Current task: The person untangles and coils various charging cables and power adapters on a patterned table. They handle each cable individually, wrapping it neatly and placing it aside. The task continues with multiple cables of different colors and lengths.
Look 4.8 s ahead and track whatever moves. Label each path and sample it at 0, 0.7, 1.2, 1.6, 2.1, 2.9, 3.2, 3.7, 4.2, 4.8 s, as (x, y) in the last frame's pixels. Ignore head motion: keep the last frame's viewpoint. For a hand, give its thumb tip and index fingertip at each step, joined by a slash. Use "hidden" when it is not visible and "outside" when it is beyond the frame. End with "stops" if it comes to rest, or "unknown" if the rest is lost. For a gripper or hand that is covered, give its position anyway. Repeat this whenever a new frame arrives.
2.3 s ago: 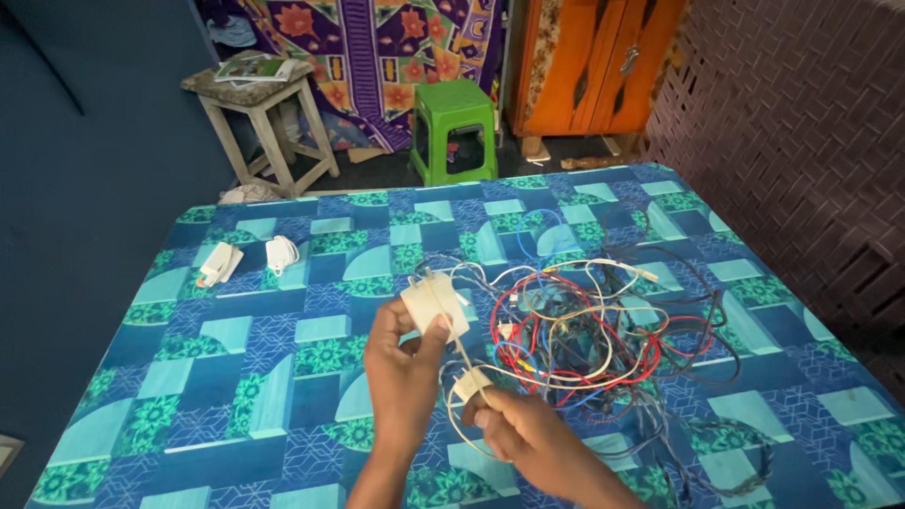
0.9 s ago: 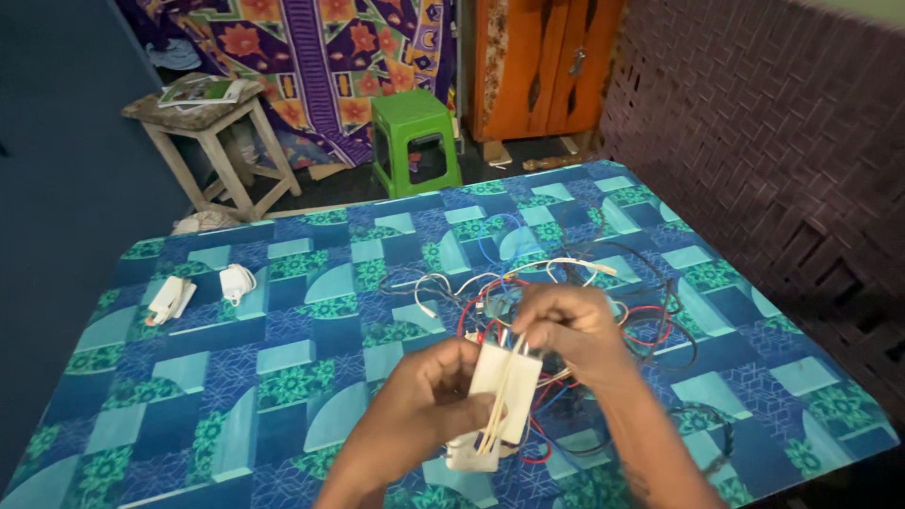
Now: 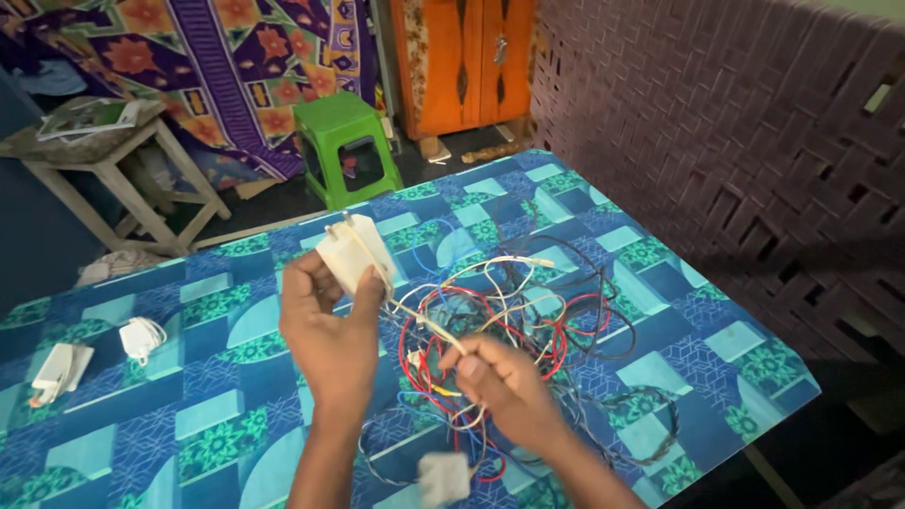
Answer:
white charger with cream cable: (356, 254) (514, 366) (518, 397) (374, 350) (447, 361) (459, 375) (424, 363) (497, 387) (504, 390) (525, 407)
left hand: (372, 270)/(337, 254) (518, 386)/(507, 354) (520, 416)/(508, 372) (386, 361)/(359, 354) (450, 374)/(435, 356) (464, 393)/(448, 368) (430, 381)/(410, 364) (498, 405)/(479, 349) (497, 407)/(481, 343) (515, 420)/(499, 354)
right hand: (466, 362)/(447, 368) (579, 320)/(568, 325) (512, 405)/(502, 388) (512, 464)/(502, 453) (574, 455)/(565, 438) (525, 420)/(517, 422) (529, 452)/(509, 429) (570, 413)/(547, 408) (572, 401)/(550, 411) (549, 408)/(549, 412)

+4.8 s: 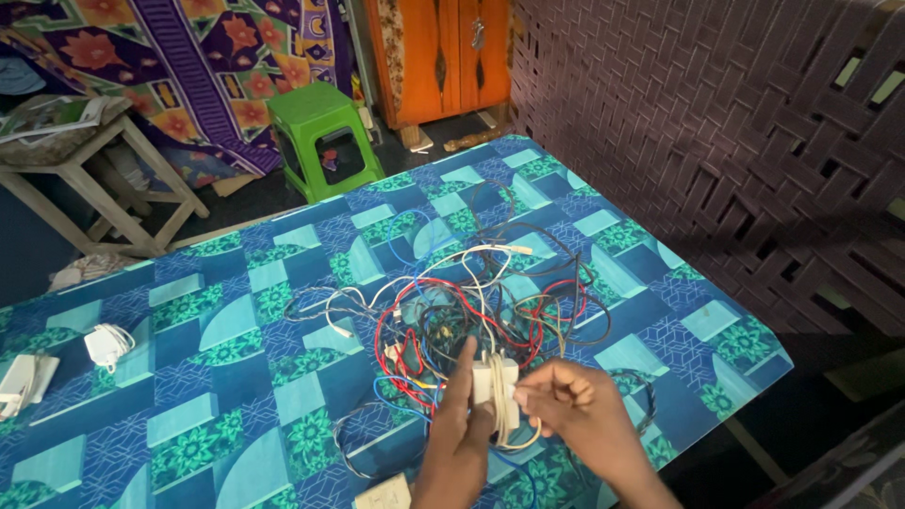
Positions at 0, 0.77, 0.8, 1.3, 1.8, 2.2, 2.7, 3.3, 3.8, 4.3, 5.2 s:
white charger with cream cable: (496, 394) (498, 391) (499, 389) (528, 416) (501, 411) (413, 376) (278, 343) (190, 316) (191, 308) (175, 312) (181, 316)
yellowed charger with tan, yellow-tipped cable: (383, 496) (383, 496) (383, 496) (383, 496) (383, 496) (383, 496) (383, 496) hidden hidden hidden outside
left hand: (486, 408)/(470, 342) (497, 411)/(454, 343) (498, 410)/(455, 342) (515, 427)/(512, 369) (496, 422)/(495, 364) (412, 394)/(402, 341) (273, 360)/(257, 338) (212, 398)/(185, 386) (219, 388)/(188, 376) (219, 387)/(189, 375) (286, 424)/(259, 405)
right hand: (520, 394)/(520, 399) (512, 393)/(512, 358) (509, 397)/(510, 355) (519, 356)/(527, 368) (502, 341)/(503, 359) (441, 352)/(442, 316) (297, 366)/(286, 327) (204, 332)/(199, 297) (197, 330)/(194, 297) (207, 329)/(200, 291) outside/(390, 491)

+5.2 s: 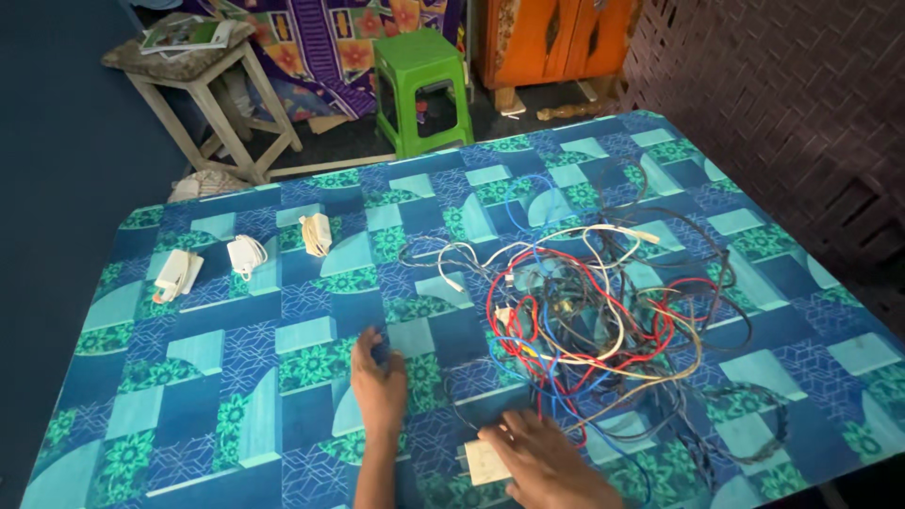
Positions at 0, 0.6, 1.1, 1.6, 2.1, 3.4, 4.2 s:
yellowed charger with tan, yellow-tipped cable: (486, 461) (543, 354) (468, 342) (506, 352) (616, 433) (444, 344) (508, 338)
left hand: (393, 355)/(371, 331) (530, 379)/(527, 345) (466, 350)/(481, 321) (508, 354)/(502, 327) (612, 440)/(618, 399) (435, 359)/(454, 334) (510, 346)/(498, 319)
right hand: (513, 491)/(491, 438) (533, 382)/(564, 339) (563, 436)/(558, 378) (659, 483)/(656, 464) (628, 369)/(622, 358) (782, 273)/(783, 251) (619, 492)/(595, 487)

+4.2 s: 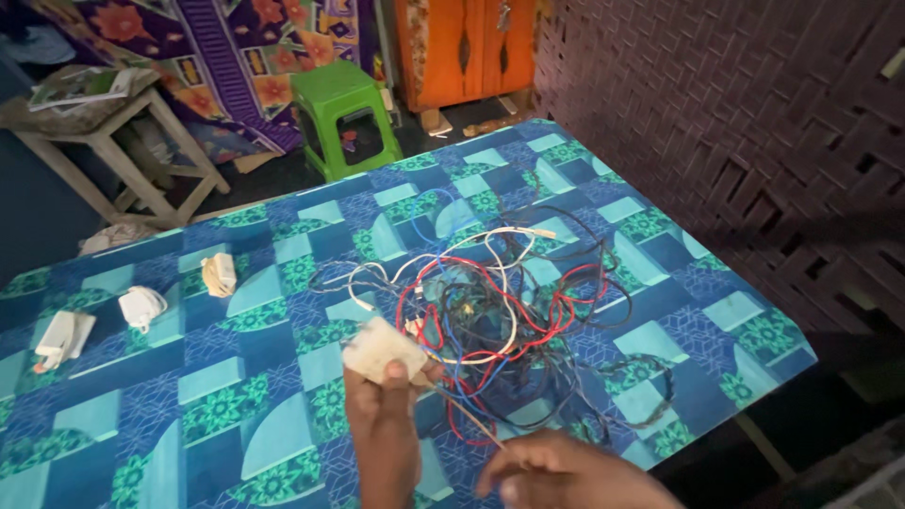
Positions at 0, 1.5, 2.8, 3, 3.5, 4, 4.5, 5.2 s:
yellowed charger with tan, yellow-tipped cable: (385, 353) (434, 340) (408, 314) (468, 348) (446, 351) (371, 334) (506, 397) (447, 352)
left hand: (394, 360)/(385, 337) (440, 346)/(413, 328) (413, 320)/(396, 295) (474, 364)/(467, 329) (445, 364)/(427, 329) (376, 347)/(351, 323) (495, 420)/(501, 366) (443, 374)/(416, 314)
right hand: (502, 482)/(489, 482) (523, 426)/(518, 422) (483, 385)/(474, 386) (502, 339)/(498, 344) (474, 355)/(472, 369) (502, 422)/(492, 428) (510, 333)/(511, 355) (500, 395)/(480, 372)

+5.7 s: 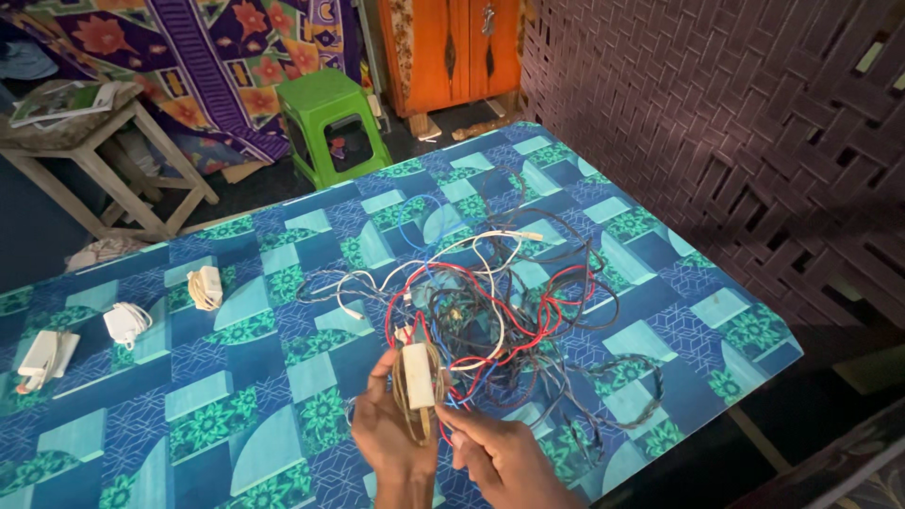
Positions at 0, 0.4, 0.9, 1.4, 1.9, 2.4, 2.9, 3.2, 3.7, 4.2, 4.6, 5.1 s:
yellowed charger with tan, yellow-tipped cable: (419, 376) (406, 385) (406, 396) (426, 404) (424, 396) (396, 390) (363, 390) (369, 394) (386, 403) (426, 415) (429, 419) (438, 422)
left hand: (371, 385)/(395, 357) (388, 377)/(391, 349) (383, 390)/(393, 345) (407, 395)/(416, 349) (407, 393)/(414, 350) (382, 385)/(372, 346) (344, 384)/(329, 349) (352, 387)/(339, 347) (361, 400)/(368, 350) (411, 409)/(421, 357) (412, 414)/(421, 362) (426, 418)/(436, 364)
right hand: (464, 444)/(439, 409) (475, 447)/(451, 411) (496, 371)/(489, 366) (471, 375)/(472, 367) (463, 399)/(449, 388) (457, 448)/(446, 420) (451, 462)/(442, 446) (469, 427)/(456, 399) (471, 437)/(457, 417) (473, 413)/(462, 400) (472, 414)/(471, 403) (482, 410)/(471, 407)

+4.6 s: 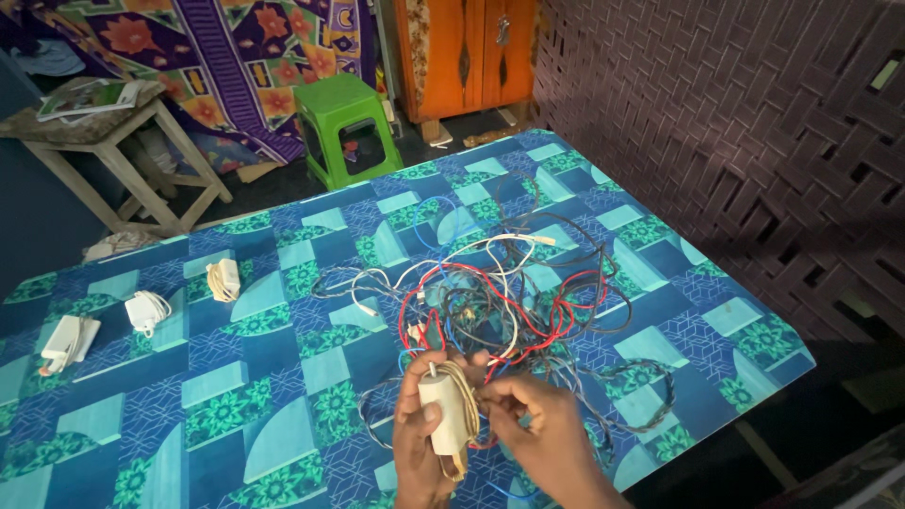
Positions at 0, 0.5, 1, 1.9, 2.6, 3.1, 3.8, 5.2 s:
yellowed charger with tan, yellow-tipped cable: (447, 411) (456, 415) (464, 418) (455, 399) (396, 383) (349, 345) (324, 305) (301, 249)
left hand: (433, 405)/(441, 356) (446, 409)/(456, 358) (456, 413)/(473, 362) (453, 387)/(461, 344) (382, 370)/(380, 335) (345, 331)/(328, 313) (276, 306)/(289, 286) (275, 315)/(264, 304)
right hand: (488, 409)/(488, 398) (498, 406)/(487, 403) (494, 405)/(498, 398) (486, 421)/(472, 385) (444, 466)/(454, 451) (384, 396)/(390, 345) (337, 320)/(331, 289) (303, 257)/(333, 214)

